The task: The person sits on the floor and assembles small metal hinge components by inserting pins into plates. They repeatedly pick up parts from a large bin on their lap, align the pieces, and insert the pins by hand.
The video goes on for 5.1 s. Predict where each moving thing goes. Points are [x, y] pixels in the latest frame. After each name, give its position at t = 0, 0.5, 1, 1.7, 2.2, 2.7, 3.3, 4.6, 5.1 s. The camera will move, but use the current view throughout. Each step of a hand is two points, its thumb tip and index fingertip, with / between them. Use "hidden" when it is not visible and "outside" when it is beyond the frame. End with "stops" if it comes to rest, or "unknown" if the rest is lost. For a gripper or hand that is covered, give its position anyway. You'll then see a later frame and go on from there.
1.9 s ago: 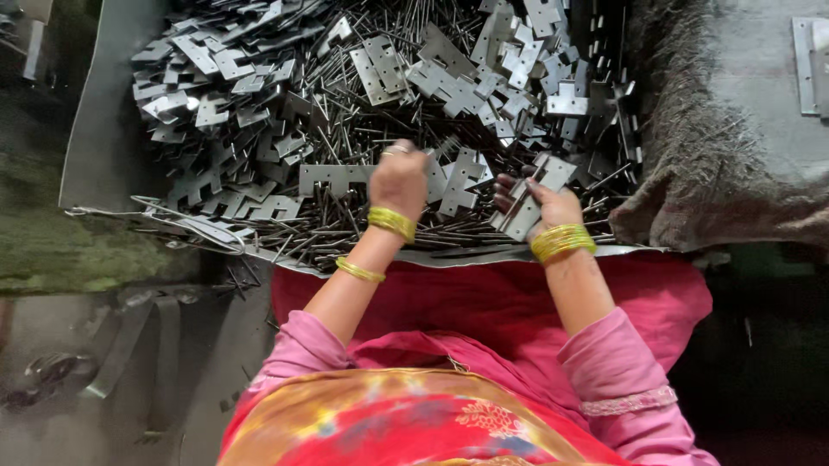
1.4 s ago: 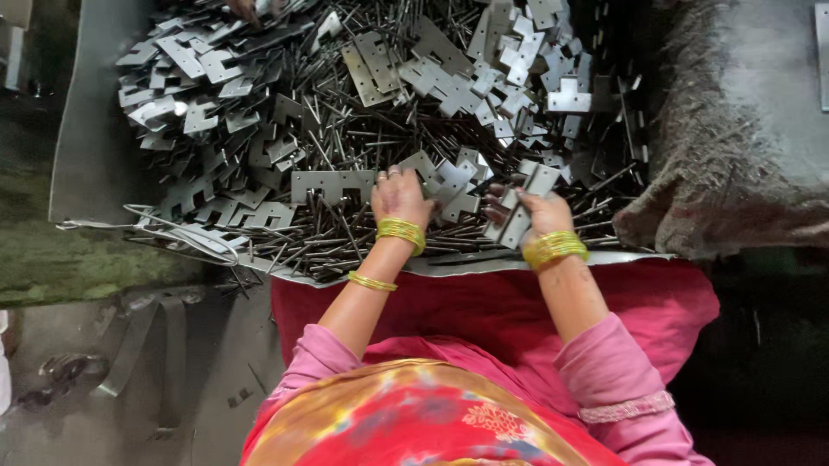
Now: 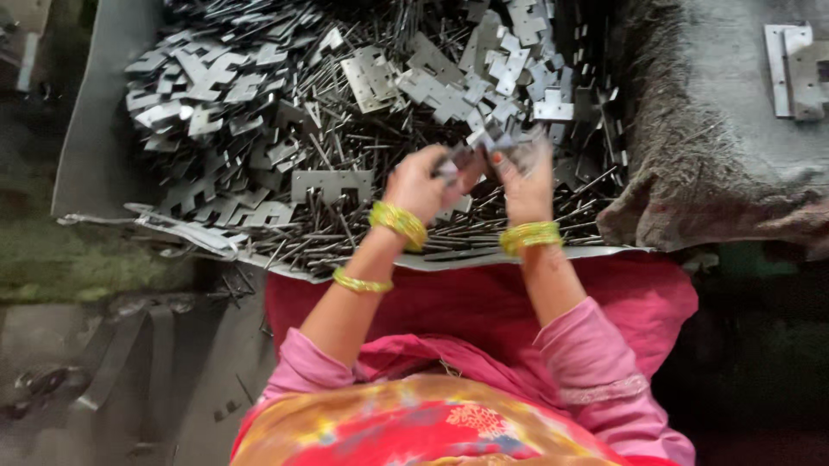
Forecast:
steel hinge leaf with pin: [508, 145] [603, 93] [743, 90] [743, 90] hidden hidden hidden hidden hidden
notched steel hinge plate: [482, 145] [603, 93] [743, 90] [743, 90] hidden hidden hidden hidden hidden
notched steel hinge plate: [421, 169] [421, 169] [461, 147] [450, 183] [453, 190] [452, 177] [438, 203] [708, 94] [708, 94]
steel hinge leaf with pin: hidden hidden hidden hidden [564, 144] [495, 202] [444, 203] [708, 94] [708, 94]
long grey hinge leaf: [332, 185] [332, 185] [332, 185] [332, 185] [332, 185] [332, 185] [332, 185] [433, 182] [636, 90]
left hand: [454, 183]/[452, 170] [376, 158]/[374, 148] [455, 182]/[461, 182] [435, 188]/[438, 181] [425, 215]/[416, 205] [442, 185]/[432, 173] [423, 211]/[426, 201] [430, 192]/[416, 188] [475, 143]/[467, 137]
right hand: [497, 150]/[514, 127] [614, 129]/[629, 115] [512, 174]/[504, 157] [513, 122]/[538, 124] [565, 116]/[554, 126] [493, 176]/[494, 177] [453, 195]/[453, 169] [509, 154]/[517, 150] [624, 105]/[658, 92]

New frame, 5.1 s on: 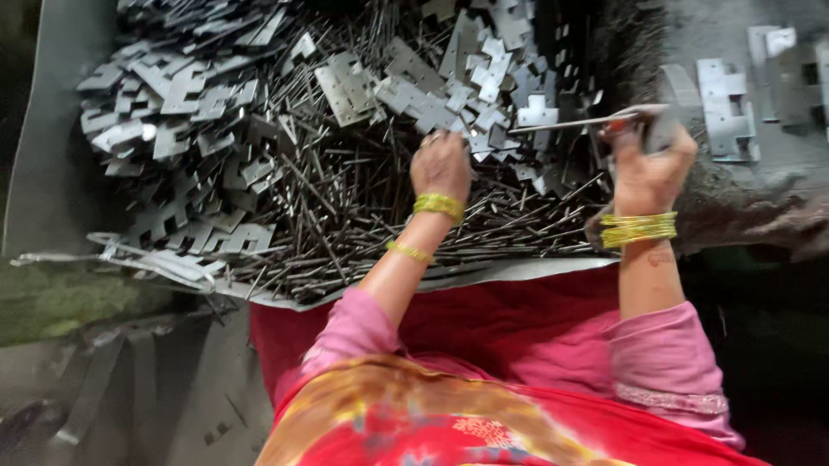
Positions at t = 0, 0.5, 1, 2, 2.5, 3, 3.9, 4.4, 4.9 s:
long grey hinge leaf: [645, 123] [516, 193] [468, 199] [785, 24] [780, 16] hidden hidden hidden hidden
notched steel hinge plate: [421, 106] [435, 156] [458, 199] [786, 24] [780, 16] hidden hidden hidden hidden
shiny steel hinge leaf: hidden hidden hidden [430, 202] [430, 202] [430, 202] [430, 202] [449, 192] [467, 194]
left hand: [464, 153]/[456, 146] [438, 174]/[417, 157] [449, 208]/[447, 196] [498, 272]/[520, 258] [575, 396]/[564, 395] [453, 379]/[452, 378] [403, 217]/[401, 211] [383, 179]/[375, 175] [382, 179]/[370, 179]
right hand: [627, 126]/[663, 111] [507, 178]/[504, 170] [475, 180]/[467, 182] [740, 47]/[807, 29] [551, 154]/[557, 129] [463, 181]/[466, 174] [456, 192]/[444, 175] [457, 211]/[449, 188] [485, 204]/[486, 204]

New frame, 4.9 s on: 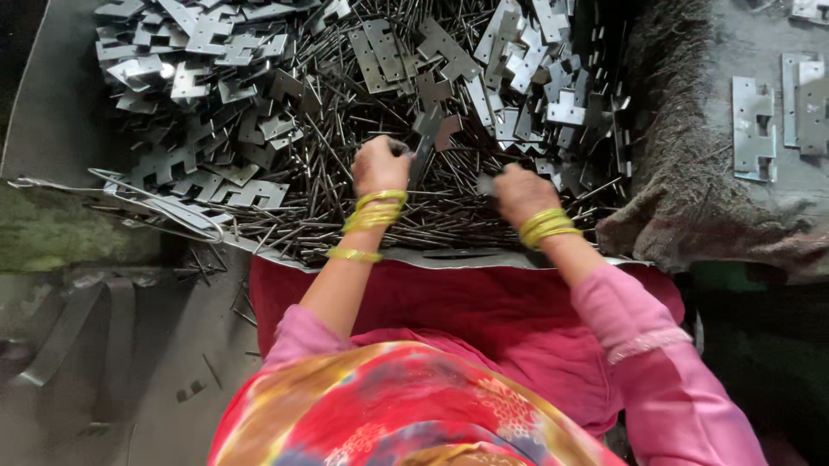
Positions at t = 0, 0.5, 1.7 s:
shiny steel hinge leaf: [490, 185] [524, 181] [583, 157]
cross-shaped steel hinge plate: [429, 138] [419, 150] [588, 156]
left hand: [414, 154]/[401, 153] [404, 165]/[400, 159] [463, 131]/[464, 128]
right hand: [509, 195]/[509, 196] [540, 160]/[525, 163] [594, 180]/[610, 167]

